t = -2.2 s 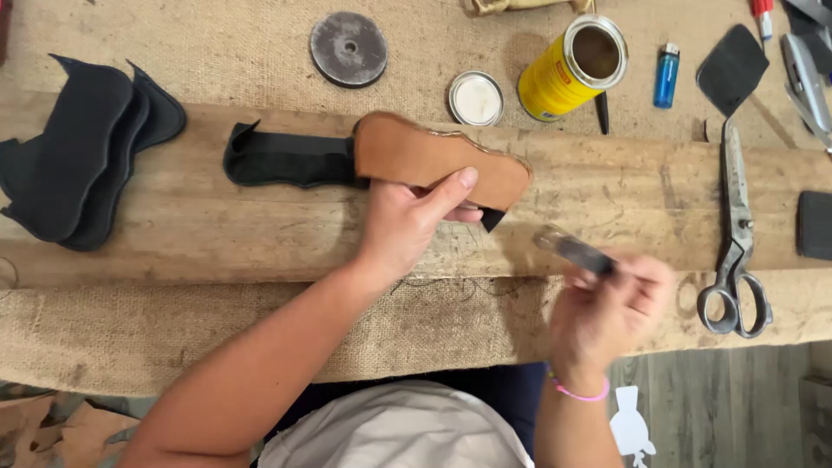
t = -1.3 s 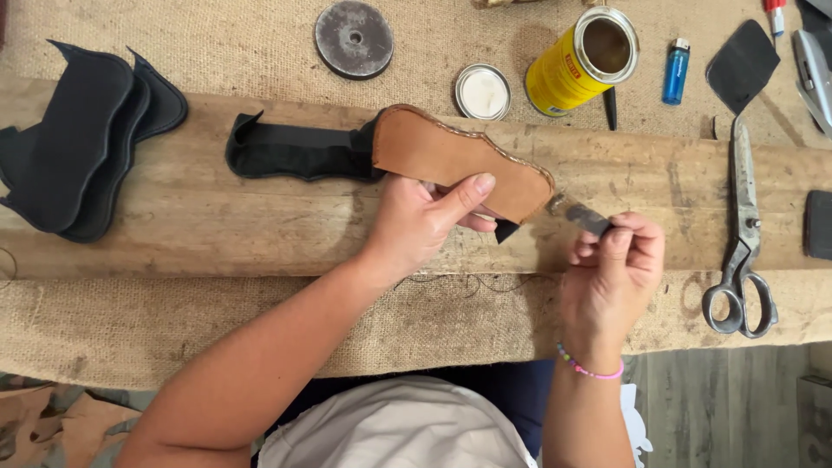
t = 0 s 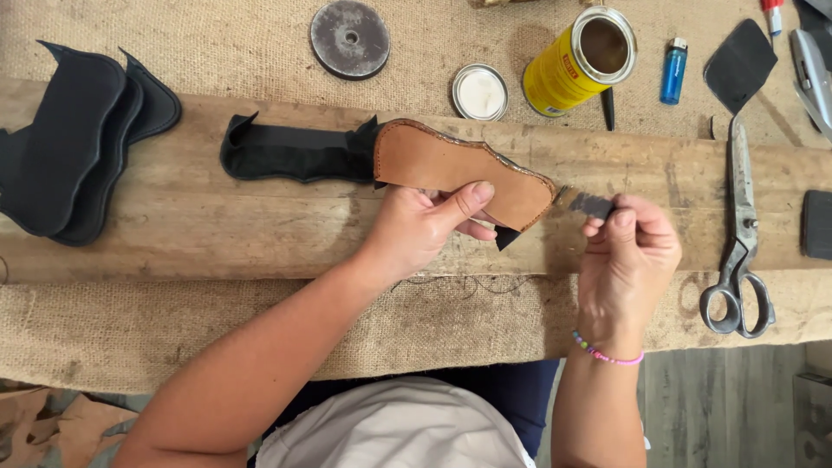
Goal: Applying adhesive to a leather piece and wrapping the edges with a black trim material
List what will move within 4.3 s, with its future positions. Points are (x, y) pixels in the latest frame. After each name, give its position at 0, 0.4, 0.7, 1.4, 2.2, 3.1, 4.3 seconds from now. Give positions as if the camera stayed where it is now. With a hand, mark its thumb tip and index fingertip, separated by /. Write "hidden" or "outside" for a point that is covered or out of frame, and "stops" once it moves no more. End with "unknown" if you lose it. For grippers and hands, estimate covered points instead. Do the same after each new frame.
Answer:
tan and black leather piece with trim: (462, 172) (467, 179) (475, 189) (482, 173) (492, 203) stops
flat metal glue spatula: (598, 207) (615, 207) (632, 195) (638, 33) outside (625, 109) (623, 119)
left hand: (487, 192)/(493, 185) (492, 200)/(500, 193) (502, 210)/(504, 207) (489, 183)/(485, 201) (496, 187)/(493, 187) (501, 193)/(491, 198) (500, 194)/(503, 185)
right hand: (624, 211)/(620, 201) (637, 197)/(652, 191) (655, 177)/(677, 169) (638, 41)/(635, 31) outside (684, 92)/(692, 69) (673, 91)/(679, 70)

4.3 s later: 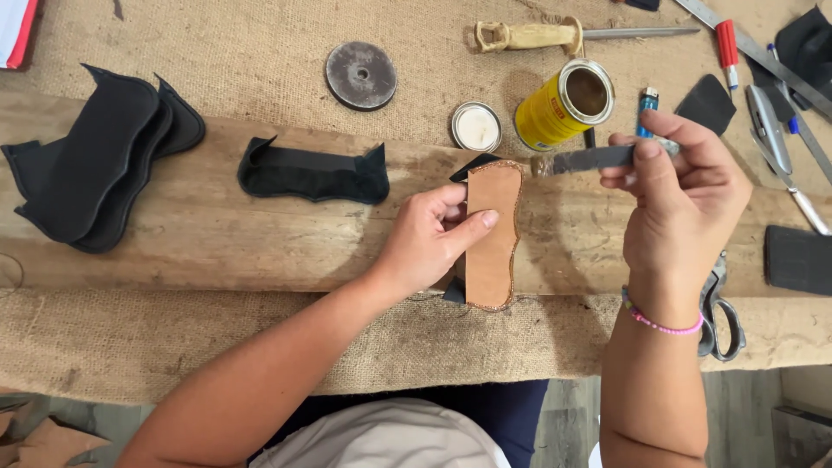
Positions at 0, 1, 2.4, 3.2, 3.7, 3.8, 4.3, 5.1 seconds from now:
tan and black leather piece with trim: (490, 233) (498, 237) (499, 255) (497, 240) (482, 209) (474, 198) (463, 196) (459, 195)
flat metal glue spatula: (603, 157) (586, 185) (575, 191) (553, 258) (546, 273) (550, 270) (549, 268) (600, 272)
left hand: (495, 219)/(497, 212) (500, 225)/(507, 211) (512, 230)/(512, 226) (503, 222)/(503, 211) (472, 187)/(472, 178) (478, 192)/(464, 168) (487, 218)/(478, 204) (485, 208)/(488, 202)
right hand: (645, 136)/(649, 118) (617, 179)/(621, 166) (601, 187)/(598, 176) (574, 252)/(572, 241) (571, 267)/(567, 257) (577, 268)/(574, 256) (566, 278)/(572, 272) (643, 281)/(644, 272)

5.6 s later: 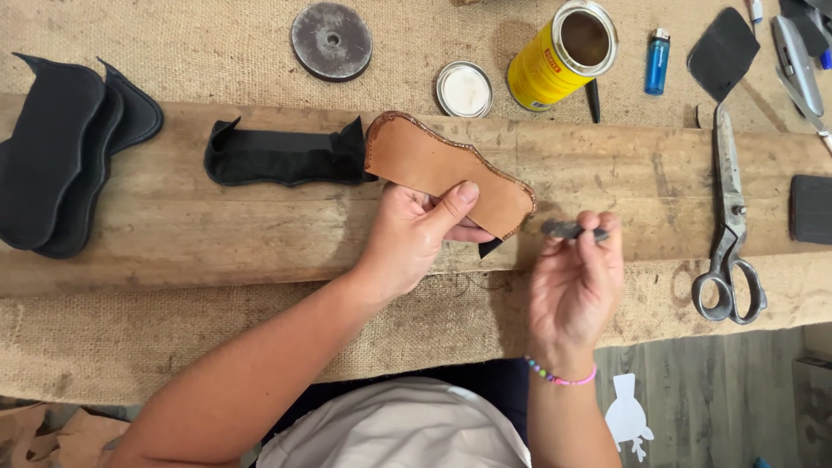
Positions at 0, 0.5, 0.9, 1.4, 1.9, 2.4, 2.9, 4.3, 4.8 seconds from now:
tan and black leather piece with trim: (449, 173) (464, 190) (461, 195) (450, 173) (447, 180) (462, 209) (467, 240) (468, 258) (470, 257)
flat metal glue spatula: (568, 230) (588, 222) (575, 227) (678, 22) (585, 32) stops
large metal scissors: (732, 217) (732, 217) (732, 217) (732, 217) (732, 217) (729, 222) (620, 341) (552, 368) (553, 370)
left hand: (479, 186)/(486, 179) (493, 209)/(499, 202) (491, 213)/(498, 203) (470, 188)/(479, 189) (452, 175)/(446, 155) (459, 197)/(476, 174) (464, 224)/(465, 238) (466, 237)/(475, 254) (465, 234)/(474, 251)
right hand: (589, 232)/(606, 224) (610, 220)/(625, 210) (590, 226)/(600, 205) (691, 66)/(687, 59) (637, 119)/(664, 68) (722, 280)/(746, 261) (658, 418)/(598, 377) (566, 426)/(551, 412) (567, 452)/(559, 411)

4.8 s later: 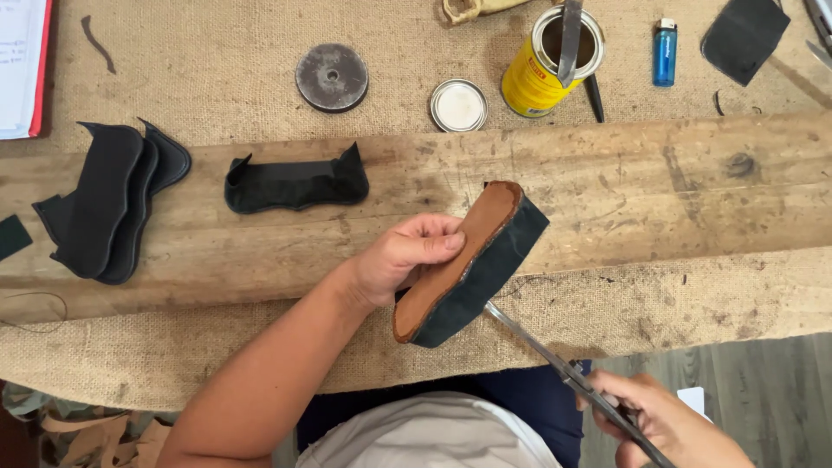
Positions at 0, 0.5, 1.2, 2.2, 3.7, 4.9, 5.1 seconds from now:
tan and black leather piece with trim: (468, 265) (469, 259) (464, 221) (460, 189) (439, 221) (500, 276) (492, 287)
large metal scissors: (575, 378) (582, 379) (567, 370) (723, 203) stops
left hand: (460, 243)/(474, 259) (465, 239)/(467, 256) (456, 200)/(475, 196) (480, 237)/(464, 204) (483, 234)/(484, 233) (485, 261)/(490, 249) (484, 275)/(491, 266)
right hand: (592, 464)/(585, 421) (596, 465)/(592, 422) outside/(570, 403) (731, 291)/(746, 243) (507, 238)/(513, 239) (611, 226)/(553, 234) (556, 251)/(537, 249)

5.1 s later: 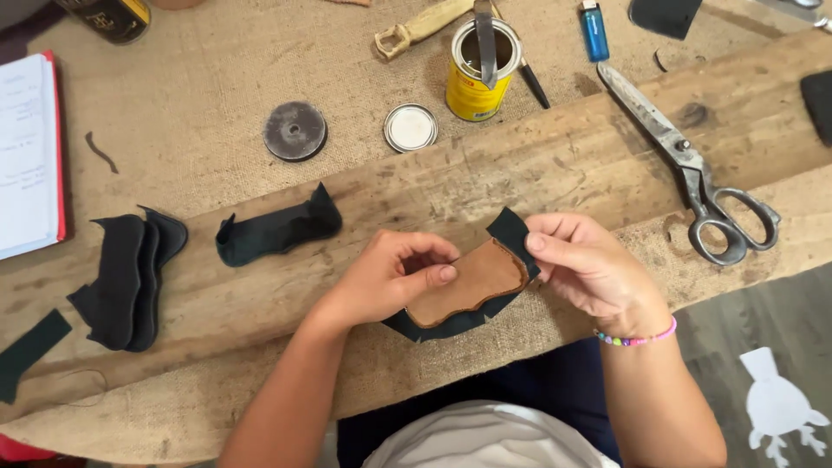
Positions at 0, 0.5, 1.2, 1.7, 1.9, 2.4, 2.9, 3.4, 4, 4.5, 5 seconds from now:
tan and black leather piece with trim: (468, 283) (467, 279) (466, 259) (462, 288) (458, 285) (448, 283) (468, 216) (453, 223) (436, 256) (449, 274) (439, 298)
left hand: (456, 273)/(461, 264) (501, 287)/(485, 278) (494, 231)/(481, 235) (475, 241)/(470, 249) (478, 232)/(459, 239) (462, 231)/(469, 236) (379, 234)/(366, 154) (442, 276)/(445, 234) (447, 267)/(433, 220) (452, 286)/(449, 293) (446, 302)/(445, 299)
right hand: (521, 237)/(505, 239) (497, 258)/(492, 248) (510, 232)/(512, 234) (508, 241)/(499, 243) (512, 236)/(501, 225) (509, 293)/(486, 278) (514, 222)/(510, 217) (499, 243)/(511, 222) (480, 254)/(481, 248) (537, 255)/(518, 255) (609, 290)/(604, 321)

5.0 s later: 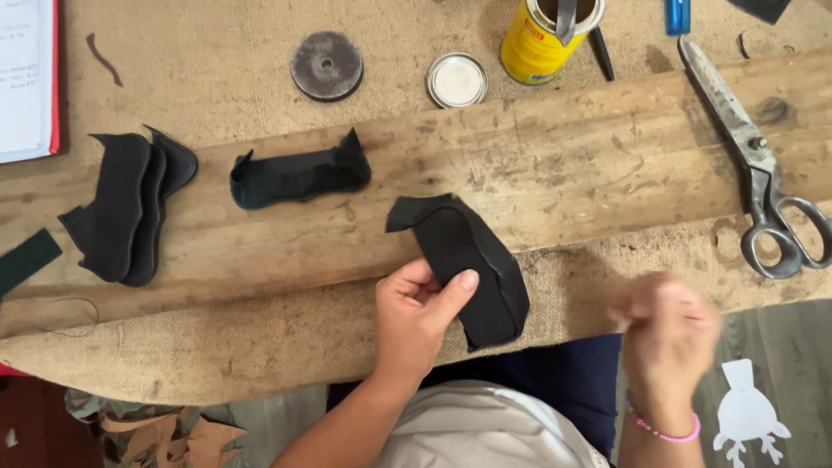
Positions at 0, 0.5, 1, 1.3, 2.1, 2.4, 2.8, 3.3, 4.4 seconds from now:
tan and black leather piece with trim: (464, 270) (464, 294) (480, 314) (480, 316) (488, 300) (508, 313) (511, 325) (508, 332) (500, 326)
left hand: (472, 276)/(470, 273) (471, 299)/(469, 303) (499, 331)/(493, 329) (495, 353)/(479, 357) (497, 327)/(496, 307) (524, 335)/(515, 319) (517, 341)/(515, 325) (512, 343)/(506, 337) (506, 341)/(496, 328)
right hand: (646, 287)/(637, 318) (629, 299)/(600, 340) (516, 315)/(513, 310) (530, 322)/(529, 320) (523, 303)/(517, 308) (559, 267)/(543, 314) (542, 260)/(571, 310) (535, 259)/(549, 306) (518, 204)/(503, 246)

